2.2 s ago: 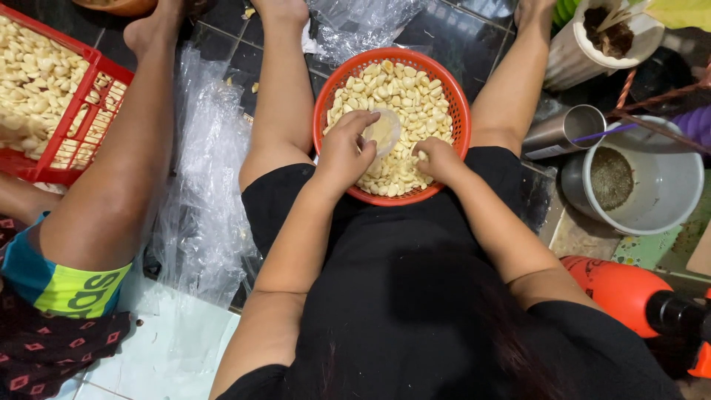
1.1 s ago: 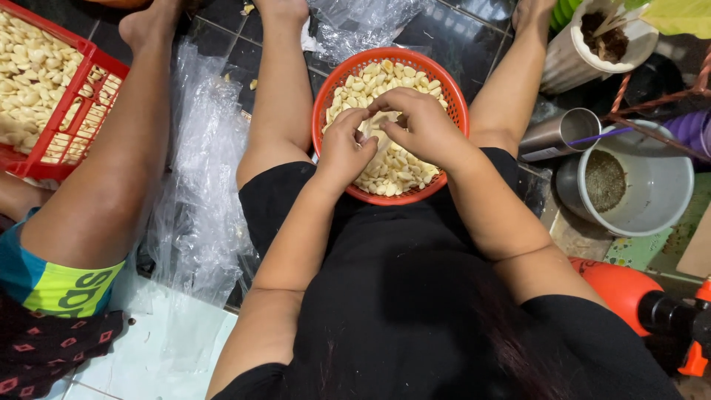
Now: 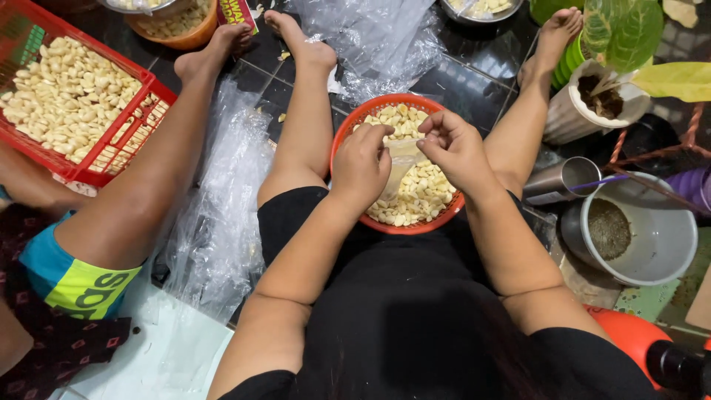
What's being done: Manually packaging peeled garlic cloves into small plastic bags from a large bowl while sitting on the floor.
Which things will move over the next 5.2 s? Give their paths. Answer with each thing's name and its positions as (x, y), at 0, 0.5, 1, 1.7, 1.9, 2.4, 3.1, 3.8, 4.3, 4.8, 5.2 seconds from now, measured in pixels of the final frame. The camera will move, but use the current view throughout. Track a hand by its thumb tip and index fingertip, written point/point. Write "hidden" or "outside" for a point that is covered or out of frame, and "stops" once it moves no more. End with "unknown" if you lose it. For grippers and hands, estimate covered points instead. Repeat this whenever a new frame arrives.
small clear plastic bag: (400, 163) (396, 171) (386, 179) (412, 191) (411, 187) (429, 176) (410, 188) (378, 163) (402, 177) (399, 178) (409, 187)
left hand: (386, 151)/(393, 133) (377, 155)/(384, 143) (410, 204)/(383, 136) (417, 201)/(414, 206) (416, 208)/(409, 204) (408, 197)/(408, 196) (406, 194)/(402, 190) (385, 134)/(380, 134) (408, 186)/(406, 173) (412, 196)/(405, 175) (415, 218)/(404, 190)
right hand: (420, 145)/(423, 130) (399, 206)/(420, 122) (388, 169)/(375, 163) (399, 197)/(389, 173) (413, 165)/(408, 178) (399, 194)/(382, 183) (460, 183)/(467, 178) (380, 163)/(377, 166) (414, 169)/(421, 165) (410, 155)/(416, 142) (410, 177)/(419, 176)

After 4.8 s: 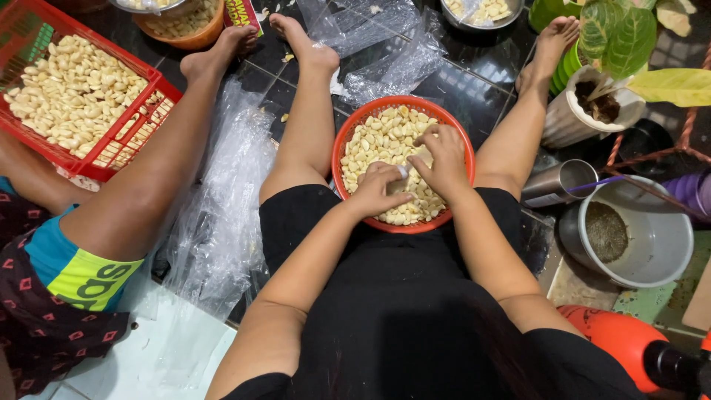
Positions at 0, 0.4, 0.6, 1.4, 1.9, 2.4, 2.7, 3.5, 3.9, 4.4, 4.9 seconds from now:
small clear plastic bag: (399, 182) (409, 191) (409, 196) (410, 186) (401, 195) (400, 195) (429, 155) hidden hidden hidden hidden
left hand: (412, 200)/(404, 179) (414, 222)/(403, 194) (413, 221)/(406, 192) (425, 215)/(419, 174) (425, 214)/(417, 177) (416, 207)/(412, 185) (387, 180)/(384, 168) (369, 176)/(368, 169) stops
right hand: (410, 159)/(416, 147) (410, 181)/(419, 181) (411, 179)/(418, 180) (415, 178)/(409, 152) (395, 185)/(391, 167) (400, 198)/(394, 188) (442, 136)/(442, 148) (406, 137)/(404, 133) (349, 99)/(353, 107) (400, 48)/(396, 40) (438, 74)/(445, 45)

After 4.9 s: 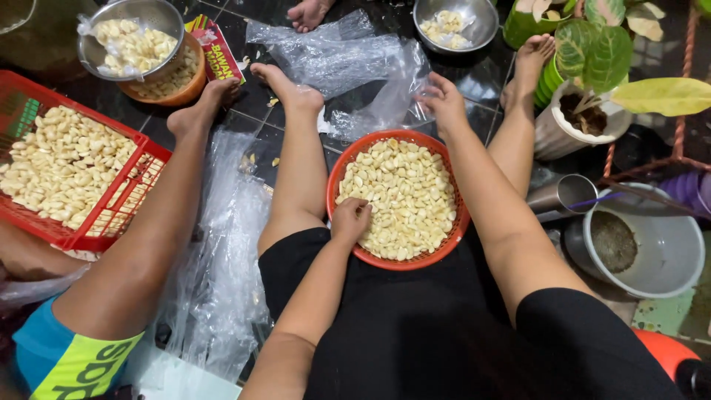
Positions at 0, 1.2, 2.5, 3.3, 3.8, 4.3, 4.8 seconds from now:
small clear plastic bag: (391, 106) (407, 172) (422, 205) (391, 197) (396, 203) (370, 194) (380, 218)
left hand: (368, 207)/(365, 205) (319, 173)/(330, 178) (409, 225)/(403, 219) (391, 208)/(380, 207) (384, 211)/(381, 208) (389, 212)/(386, 213) (380, 218)/(380, 217)
right hand: (428, 102)/(432, 75) (474, 155)/(478, 138) (414, 204)/(416, 212) (394, 227)/(393, 209) (402, 216)/(402, 204) (409, 230)/(392, 219) (418, 203)/(417, 185)

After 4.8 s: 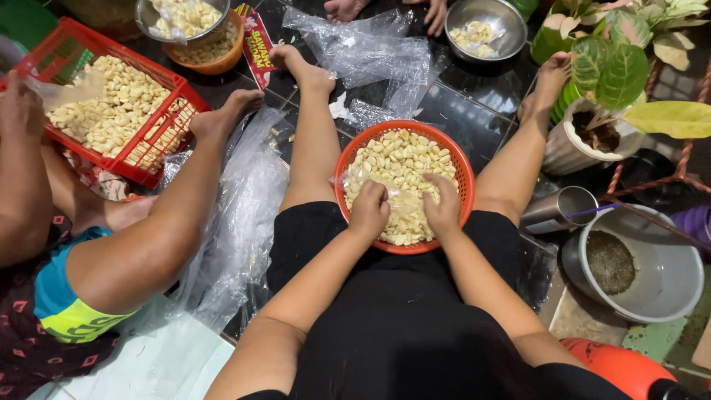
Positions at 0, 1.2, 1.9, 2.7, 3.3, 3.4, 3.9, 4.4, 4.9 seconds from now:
small clear plastic bag: (383, 194) (391, 189) (388, 178) (409, 172) (405, 169) (406, 166) (380, 165) (382, 166) (386, 169)
handful of peeled garlic cloves: hidden hidden (423, 184) (429, 147) hidden hidden hidden hidden hidden
left hand: (385, 203)/(385, 201) (376, 196)/(385, 176) (378, 184)/(386, 158) (405, 183)/(408, 154) (398, 183)/(401, 155) (397, 182)/(402, 154) (367, 176)/(373, 144) (375, 174)/(378, 149) (378, 179)/(383, 154)
right hand: (423, 194)/(424, 175) (397, 226)/(403, 212) (420, 184)/(418, 170) (435, 133)/(437, 119) (423, 141)/(418, 129) (431, 138)/(421, 127) (387, 197)/(395, 179) (396, 215)/(409, 200) (404, 212)/(407, 200)

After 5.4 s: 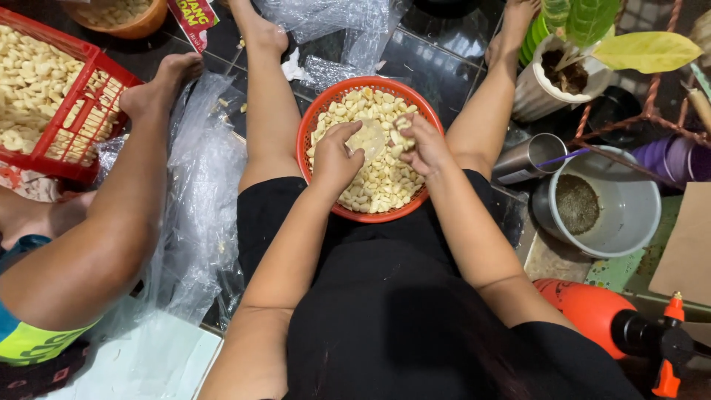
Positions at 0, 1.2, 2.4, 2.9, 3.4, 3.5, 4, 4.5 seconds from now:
small clear plastic bag: (368, 140) (362, 136) (360, 137) (360, 136) (366, 140) (369, 141) (375, 152) (376, 139)
handful of peeled garlic cloves: hidden hidden hidden hidden (407, 158) (412, 148) (395, 125) hidden
left hand: (357, 153)/(360, 124) (349, 137)/(353, 113) (350, 142)/(346, 117) (348, 142)/(347, 117) (353, 150)/(357, 122) (357, 152)/(363, 124) (373, 156)/(377, 129) (370, 155)/(372, 124)
right hand: (403, 130)/(400, 118) (391, 120)/(390, 107) (379, 201)/(386, 183) (386, 194)/(386, 180) (408, 145)/(401, 139) (420, 132)/(410, 128) (409, 106)/(404, 98) (401, 111)/(394, 109)

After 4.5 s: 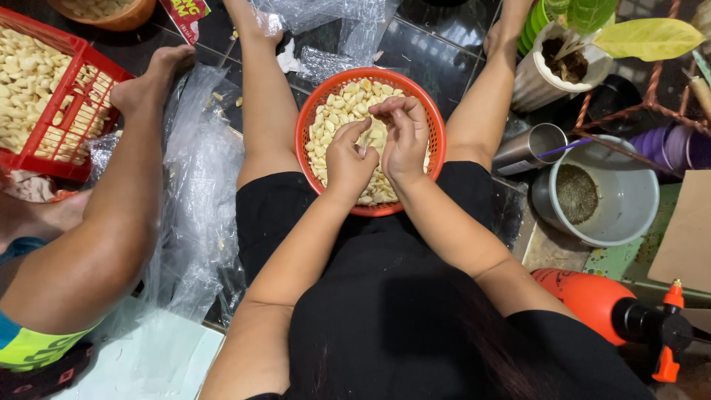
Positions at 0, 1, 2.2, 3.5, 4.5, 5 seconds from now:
small clear plastic bag: (374, 137) (370, 143) (369, 151) (381, 180) (368, 205) (380, 190)
left hand: (368, 152)/(370, 121) (346, 140)/(350, 115) (369, 142)/(383, 153) (401, 196)/(401, 160) (394, 183)/(383, 172) (381, 185)/(376, 184)
right hand: (399, 108)/(392, 106) (391, 125)/(389, 109) (388, 78)/(414, 42) (383, 157)/(358, 159) (394, 187)/(385, 184) (439, 178)/(437, 174)

